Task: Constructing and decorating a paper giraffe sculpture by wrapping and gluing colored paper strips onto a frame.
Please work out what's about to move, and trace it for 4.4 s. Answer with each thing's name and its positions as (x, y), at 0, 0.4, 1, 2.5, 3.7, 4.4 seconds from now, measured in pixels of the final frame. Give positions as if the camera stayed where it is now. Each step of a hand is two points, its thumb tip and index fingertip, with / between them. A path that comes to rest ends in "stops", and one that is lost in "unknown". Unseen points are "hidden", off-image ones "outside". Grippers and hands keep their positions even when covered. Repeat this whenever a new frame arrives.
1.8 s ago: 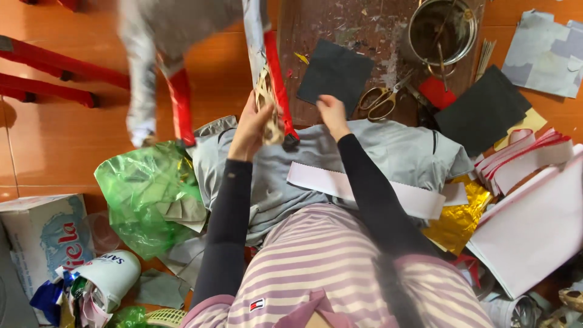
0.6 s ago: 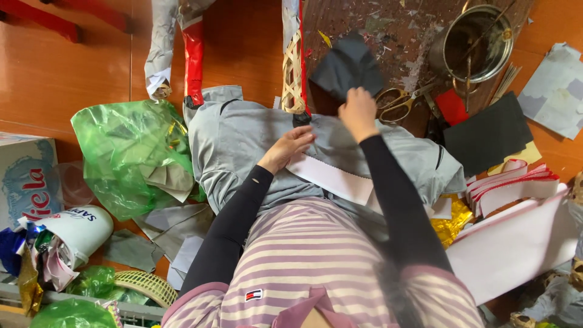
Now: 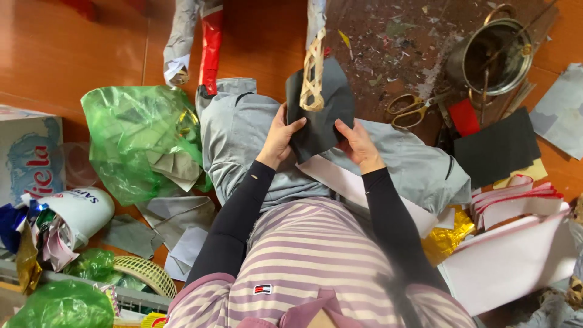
paper giraffe sculpture: (205, 14) (205, 14) (205, 14) (218, 6) stops
black paper square: (321, 114) (311, 117) (308, 113) (331, 98) (321, 96) (315, 97)
left hand: (305, 119)/(298, 98) (268, 103)/(252, 87) (285, 97)/(304, 96) (331, 83)/(321, 54) (327, 82)/(324, 64) (329, 81)/(324, 74)
right hand: (337, 120)/(333, 114) (334, 113)/(334, 101) (324, 145)/(319, 115) (339, 118)/(348, 80) (335, 97)/(335, 84) (329, 100)/(338, 75)

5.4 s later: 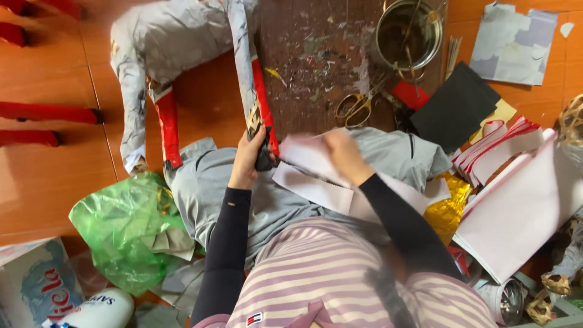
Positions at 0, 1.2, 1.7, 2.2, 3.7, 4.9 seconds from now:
paper giraffe sculpture: (187, 41) (187, 38) (183, 65) (160, 90) (156, 89) (185, 62)
black paper square: (262, 155) (271, 148) (279, 136) (274, 154) hidden (285, 153)
red and white paper strip: (314, 157) (377, 88) (337, 124) (299, 127) (280, 124) (253, 120)
left hand: (262, 126)/(264, 128) (272, 127)/(276, 123) (266, 109)/(277, 116) (255, 137)/(262, 135) (279, 133)/(272, 121) (273, 140)/(253, 123)
right hand: (327, 143)/(325, 143) (379, 40)/(374, 39) (300, 123)/(296, 106) (275, 147)/(260, 134) (293, 127)/(293, 120) (265, 125)/(264, 118)

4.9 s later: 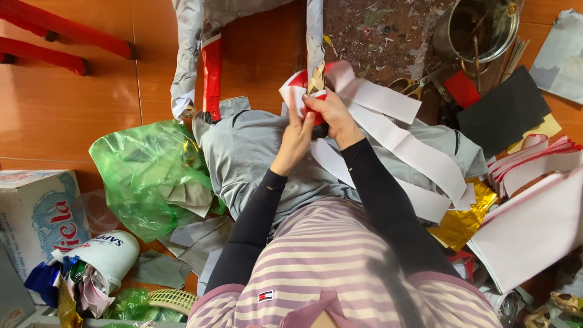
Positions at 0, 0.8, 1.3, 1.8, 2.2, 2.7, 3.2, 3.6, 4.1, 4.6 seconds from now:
paper giraffe sculpture: (237, 9) (236, 14) (229, 12) (235, 9) (240, 9) (245, 5) (208, 11) (245, 3) (240, 3) (246, 2)
black paper square: (319, 130) (312, 132) (311, 131) (309, 130) (307, 130) (312, 137) (304, 136) (308, 134) (306, 135) (307, 139)
red and white paper strip: (301, 89) (285, 95) (262, 40) (348, 82) (340, 87) (313, 103) (292, 66) (363, 61) (349, 76) (310, 94)
left hand: (311, 114)/(293, 92) (279, 97)/(298, 93) (289, 56)/(289, 54) (315, 90)/(297, 73) (322, 104)/(312, 87) (323, 114)/(297, 78) (278, 9)/outside (332, 77)/(328, 37) (318, 89)/(308, 72) (319, 101)/(300, 66)
right hand: (305, 97)/(304, 89) (302, 93)/(311, 85) (303, 100)/(318, 82) (328, 87)/(325, 89) (386, 91)/(376, 100) (307, 75)/(301, 83) (303, 79)/(321, 58) (331, 78)/(327, 74) (392, 80)/(380, 85) (305, 56)/(300, 67)

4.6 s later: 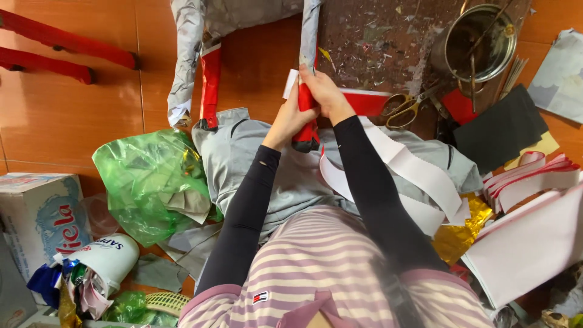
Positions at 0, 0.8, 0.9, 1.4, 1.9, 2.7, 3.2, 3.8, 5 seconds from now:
paper giraffe sculpture: (246, 13) (241, 13) (241, 15) (239, 10) (238, 5) outside outside (236, 1) (239, 9)
black paper square: (304, 146) (297, 148) (294, 148) (294, 146) (296, 151) (291, 157) (291, 161) (298, 162) (292, 162)
red and white paper strip: (308, 102) (302, 112) (300, 126) (328, 66) (296, 84) (329, 49) (320, 51) (299, 75) (294, 115)
glue applicator stick: (473, 82) (473, 82) (473, 82) (473, 82) (473, 82) (473, 82) (473, 82) (473, 82) (452, 87)
left hand: (316, 109)/(298, 74) (317, 18)/(310, 0) (340, 33)/outside (312, 77)/(291, 51) (312, 88)/(286, 52) (303, 33)/outside (308, 70)/(294, 54) (314, 83)/(283, 38) (299, 32)/(298, 18)
right hand: (303, 65)/(298, 76) (295, 72)/(320, 54) (305, 76)/(312, 75) (324, 77)/(318, 82) (298, 48)/(291, 56) (320, 53)/(313, 58) (320, 59)/(317, 75) (295, 31)/(290, 40) (421, 113)/(433, 101)

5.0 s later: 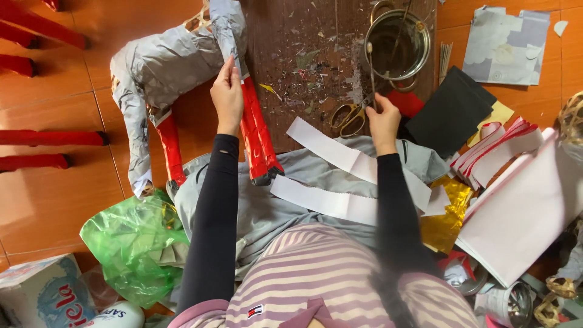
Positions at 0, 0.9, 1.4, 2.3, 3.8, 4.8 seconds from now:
paper giraffe sculpture: (178, 62) (179, 68) (178, 69) (181, 60) (183, 69) (266, 75)
black paper square: (261, 179) (280, 182) (278, 184) (275, 181) (276, 174) (380, 73)
red and white paper strip: (252, 137) (267, 127) (266, 129) (262, 115) (265, 114) (366, 44)
glue applicator stick: (373, 77) (248, 102) (390, 61) (392, 63) (392, 63) hidden
left hand: (234, 67)/(231, 56) (238, 93)/(228, 63) (239, 92)/(225, 57) (248, 81)/(239, 72) (129, 177)/(136, 166) (157, 208)/(154, 204)
right hand: (367, 107)/(373, 94) (284, 118)/(277, 108) (390, 82)/(386, 76) (257, 82)/(254, 82) (264, 152)/(249, 157) (300, 123)/(300, 131)

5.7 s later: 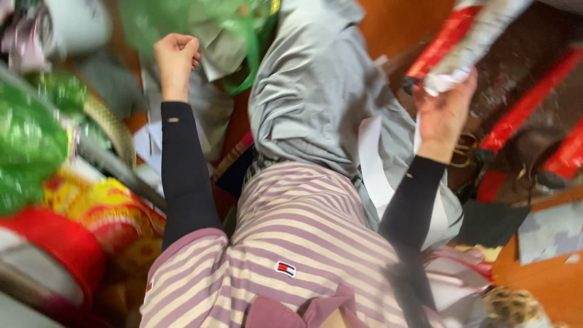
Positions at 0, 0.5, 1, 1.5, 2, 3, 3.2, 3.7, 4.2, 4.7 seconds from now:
paper giraffe sculpture: (537, 27) outside stops
white paper piece: (148, 146) (138, 137) (155, 125) (228, 100) (381, 158) (485, 168) (489, 165) (464, 160) (457, 157) (443, 144)
black paper square: (489, 225) (489, 225) (489, 225) (489, 225) (489, 225) (489, 225) (489, 225) (495, 218) (506, 221) (504, 218)
left hand: (195, 37)/(195, 40) (144, 106)/(143, 99) (174, 101)/(167, 97) (203, 56)/(213, 54) (332, 138)/(343, 125) (443, 134)/(443, 130) (443, 129)/(443, 128) (430, 123)/(422, 131) (428, 126)/(421, 131) (410, 124)/(405, 124)
right hand: (467, 82)/(473, 66) (450, 110)/(443, 112) (420, 111)/(416, 108) (414, 141)/(406, 143) (364, 142)/(380, 123) (448, 185)/(452, 172) (496, 205)/(496, 210) (493, 204)/(495, 205) (511, 208)/(500, 218) (510, 218)/(504, 222)

